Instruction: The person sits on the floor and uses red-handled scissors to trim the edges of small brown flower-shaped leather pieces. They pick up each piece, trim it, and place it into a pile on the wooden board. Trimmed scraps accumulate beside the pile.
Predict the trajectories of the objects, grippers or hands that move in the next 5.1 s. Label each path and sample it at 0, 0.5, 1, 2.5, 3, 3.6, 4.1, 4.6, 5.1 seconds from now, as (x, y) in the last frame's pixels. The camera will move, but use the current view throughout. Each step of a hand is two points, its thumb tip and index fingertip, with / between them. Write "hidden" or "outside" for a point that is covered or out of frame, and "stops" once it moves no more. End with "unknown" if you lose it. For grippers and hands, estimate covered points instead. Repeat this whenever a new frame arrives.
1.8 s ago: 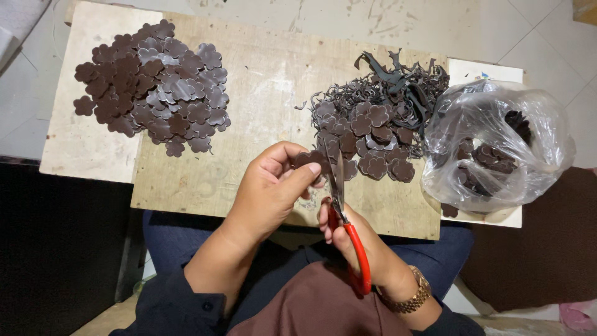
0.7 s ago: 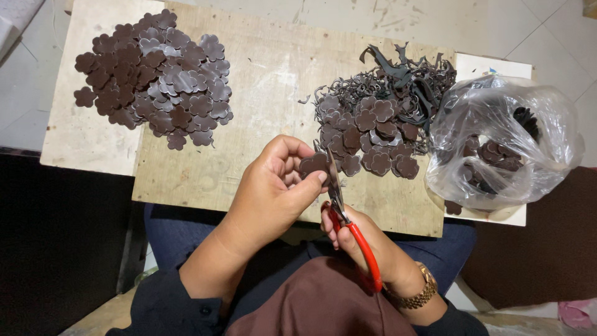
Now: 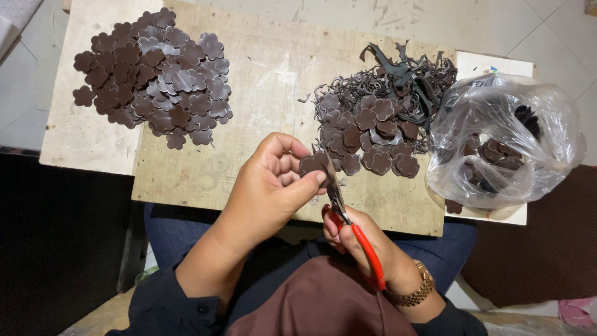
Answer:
brown flower-shaped leather piece: (315, 166) (317, 167) (321, 175) (332, 183) (334, 182) (335, 178) (328, 175) (321, 176) (316, 175)
left hand: (318, 176)/(306, 157) (318, 178)/(304, 158) (326, 181)/(319, 175) (328, 180)/(326, 178) (329, 179)/(326, 179) (330, 178)/(325, 179) (324, 174)/(317, 174) (317, 172)/(312, 172) (311, 168)/(309, 168)
right hand: (345, 230)/(335, 237) (347, 233)/(332, 238) (349, 241)/(319, 230) (352, 229)/(319, 220) (352, 223)/(322, 222) (345, 219)/(331, 223) (346, 219)/(336, 228) (344, 222)/(334, 233) (340, 223)/(335, 235)

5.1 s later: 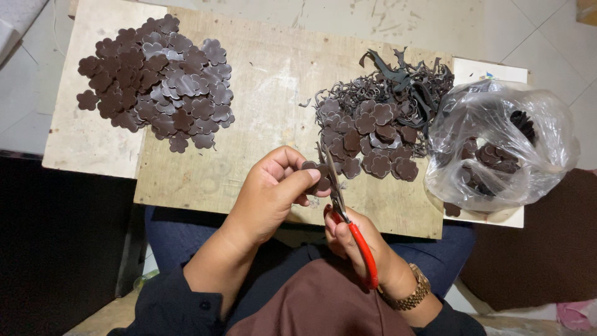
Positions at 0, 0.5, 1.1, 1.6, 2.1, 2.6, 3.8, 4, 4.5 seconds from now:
brown flower-shaped leather piece: (317, 178) (310, 176) (304, 171) (311, 173) (313, 171) (309, 169) (313, 173) (313, 173) (319, 176)
left hand: (312, 171)/(310, 171) (309, 169)/(304, 170) (308, 166)/(305, 165) (319, 175)/(313, 172) (320, 173)/(313, 172) (315, 175)/(309, 162) (316, 180)/(301, 164) (315, 178)/(301, 163) (320, 180)/(309, 167)

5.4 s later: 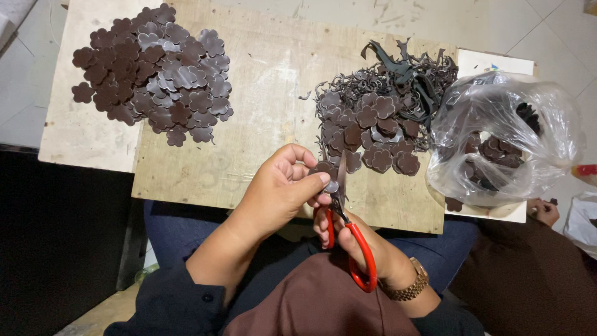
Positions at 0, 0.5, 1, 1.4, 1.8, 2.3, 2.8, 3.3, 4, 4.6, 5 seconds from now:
brown flower-shaped leather piece: (324, 176) (329, 181) (330, 183) (329, 183) (333, 183) (334, 183) (331, 182) (323, 180) (319, 175) (319, 174) (312, 174)
left hand: (324, 177)/(315, 166) (327, 180)/(324, 176) (328, 183)/(326, 179) (328, 179)/(326, 177) (332, 180)/(329, 177) (331, 180)/(327, 176) (329, 179)/(324, 178) (321, 175)/(317, 175) (320, 172)/(314, 172) (322, 171)/(317, 169) (317, 170)/(312, 168)
right hand: (348, 232)/(319, 232) (350, 229)/(316, 222) (355, 231)/(316, 219) (353, 225)/(321, 219) (351, 225)/(318, 212) (346, 221)/(330, 223) (348, 221)/(333, 226) (346, 222)/(334, 229) (345, 223)/(331, 230) (345, 219)/(333, 228) (340, 221)/(332, 232)

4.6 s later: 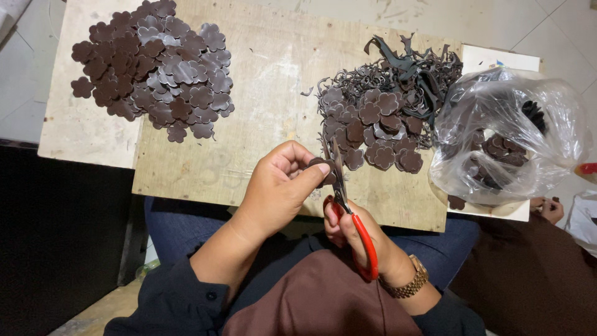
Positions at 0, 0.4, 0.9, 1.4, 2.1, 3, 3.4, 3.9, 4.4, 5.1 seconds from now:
brown flower-shaped leather piece: (321, 171) (314, 171) (308, 165) (308, 162) (313, 161) (313, 171) stops
left hand: (324, 168)/(320, 167) (319, 167)/(314, 165) (316, 166)/(309, 155) (314, 166)/(308, 147) (318, 169)/(309, 156) (319, 179)/(310, 157) (319, 181)/(307, 159) (319, 179)/(305, 161) (317, 175)/(304, 160) (317, 175)/(307, 161)
right hand: (347, 216)/(334, 226) (342, 218)/(333, 230) (340, 220)/(335, 232) (338, 216)/(331, 228) (342, 216)/(332, 227) (344, 227)/(327, 228) (343, 231)/(323, 227) (344, 224)/(329, 230) stops

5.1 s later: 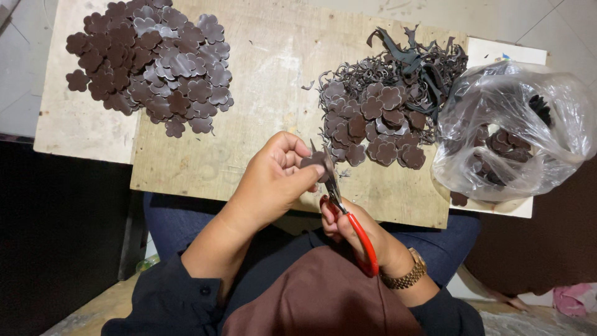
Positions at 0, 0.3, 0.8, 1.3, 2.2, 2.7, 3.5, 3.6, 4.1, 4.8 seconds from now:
brown flower-shaped leather piece: (315, 166) (319, 172) (319, 172) (323, 173) (331, 173) (332, 173) (321, 169) (319, 168) (314, 164) (312, 163)
left hand: (318, 170)/(307, 156) (324, 176)/(315, 167) (324, 174)/(315, 167) (326, 172)/(323, 173) (329, 171)/(328, 176) (330, 170)/(328, 172) (318, 165)/(320, 167) (317, 165)/(318, 166) (312, 160)/(310, 162) (316, 164)/(314, 165)
right hand: (344, 217)/(330, 223) (348, 225)/(318, 222) (348, 227)/(323, 225) (354, 225)/(317, 209) (351, 213)/(320, 208) (348, 211)/(334, 219) (343, 212)/(334, 223) (341, 210)/(335, 224) (336, 209)/(333, 225) (339, 214)/(329, 223)

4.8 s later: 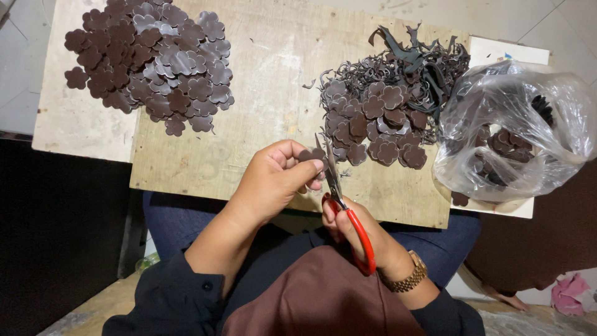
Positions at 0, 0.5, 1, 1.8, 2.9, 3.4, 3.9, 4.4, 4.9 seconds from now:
brown flower-shaped leather piece: (312, 162) (317, 161) (313, 158) (312, 160) (315, 159) (314, 158) (316, 158) (321, 164) (323, 169)
left hand: (317, 164)/(315, 164) (321, 163)/(318, 165) (316, 159)/(313, 159) (318, 167)/(313, 158) (320, 167)/(314, 157) (317, 164)/(310, 151) (313, 161)/(305, 150) (320, 168)/(314, 158) (322, 173)/(318, 172)
right hand: (339, 214)/(330, 222) (341, 208)/(331, 218) (338, 209)/(333, 223) (337, 214)/(327, 223) (339, 214)/(326, 222) (341, 212)/(331, 223) (339, 215)/(332, 226) (337, 220)/(322, 221) (344, 222)/(318, 214)

